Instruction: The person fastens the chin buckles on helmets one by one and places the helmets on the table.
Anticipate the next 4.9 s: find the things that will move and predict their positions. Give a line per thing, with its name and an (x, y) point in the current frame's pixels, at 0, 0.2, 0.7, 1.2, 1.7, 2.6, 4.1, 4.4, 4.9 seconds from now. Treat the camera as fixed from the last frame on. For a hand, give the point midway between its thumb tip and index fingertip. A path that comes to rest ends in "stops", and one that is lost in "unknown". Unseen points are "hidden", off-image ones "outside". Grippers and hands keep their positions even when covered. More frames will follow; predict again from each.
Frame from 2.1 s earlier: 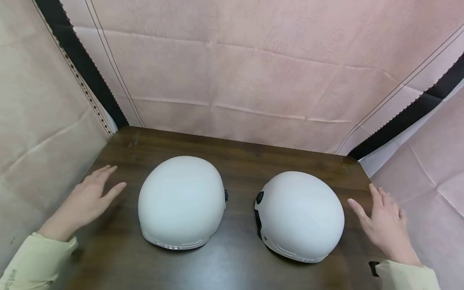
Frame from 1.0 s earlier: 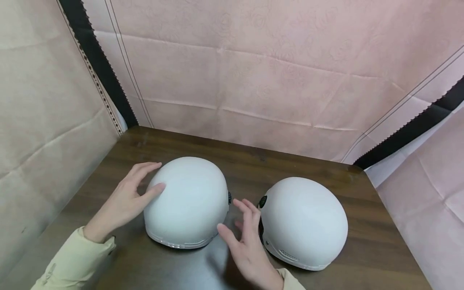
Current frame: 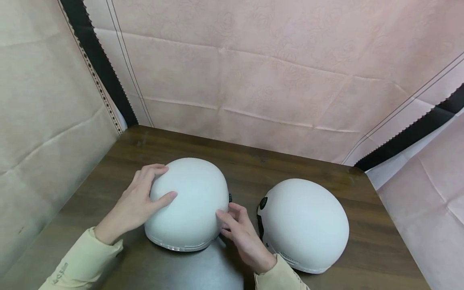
right hand: (222, 207) (223, 206) (223, 206) (226, 205) (227, 205) (226, 204) (235, 201) stops

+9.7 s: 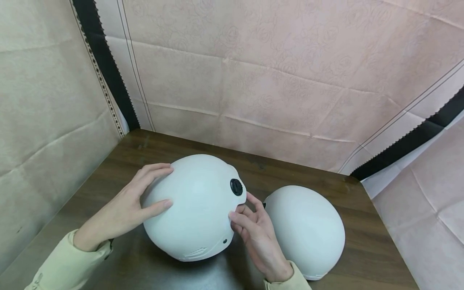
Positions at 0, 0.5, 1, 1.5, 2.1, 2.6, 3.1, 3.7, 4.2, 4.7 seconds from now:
white helmet with chin strap: (193, 207) (191, 207) (190, 207) (188, 206) stops
left hand: (171, 186) (173, 187) (174, 190) (170, 190) (166, 189) stops
right hand: (236, 201) (235, 201) (235, 199) (232, 201) (217, 216) (210, 224) (206, 229) (204, 234) (206, 231) (207, 232)

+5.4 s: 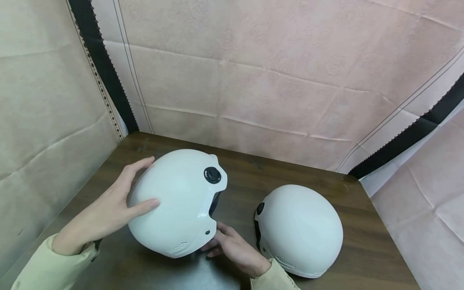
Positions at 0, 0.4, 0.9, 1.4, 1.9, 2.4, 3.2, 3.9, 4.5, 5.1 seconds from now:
right hand: (202, 226) (201, 228) (202, 229) (202, 228) (200, 227) (200, 227) (179, 233) (182, 238) (181, 247) (181, 248)

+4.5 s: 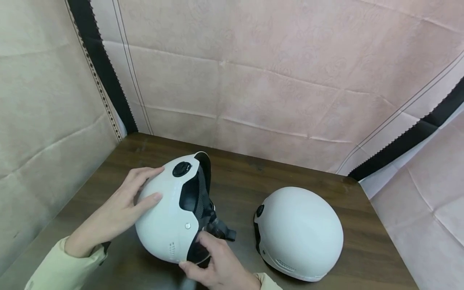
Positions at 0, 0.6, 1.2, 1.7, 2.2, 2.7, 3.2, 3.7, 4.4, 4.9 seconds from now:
left hand: (162, 181) (160, 179) (152, 178) (149, 178) (145, 180) (142, 181) (140, 183) (138, 189) stops
right hand: (180, 249) (180, 250) (218, 214) (225, 209) (223, 209) (226, 205) (228, 200) (229, 199) (234, 205) (244, 201)

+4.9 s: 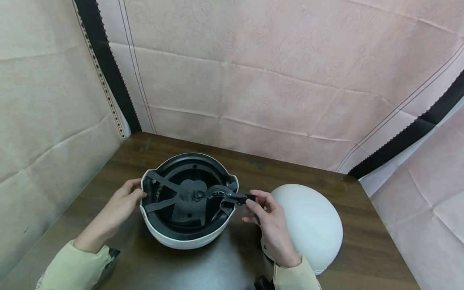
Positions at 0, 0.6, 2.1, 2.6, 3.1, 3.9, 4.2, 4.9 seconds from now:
white helmet with chin strap: (188, 201) (189, 200) (195, 197) stops
left hand: (143, 185) (133, 168) (230, 173) (242, 176) (245, 172) (242, 158) (237, 159) (243, 159)
right hand: (246, 197) (249, 193) (244, 177) (244, 174) (244, 175) (249, 176) stops

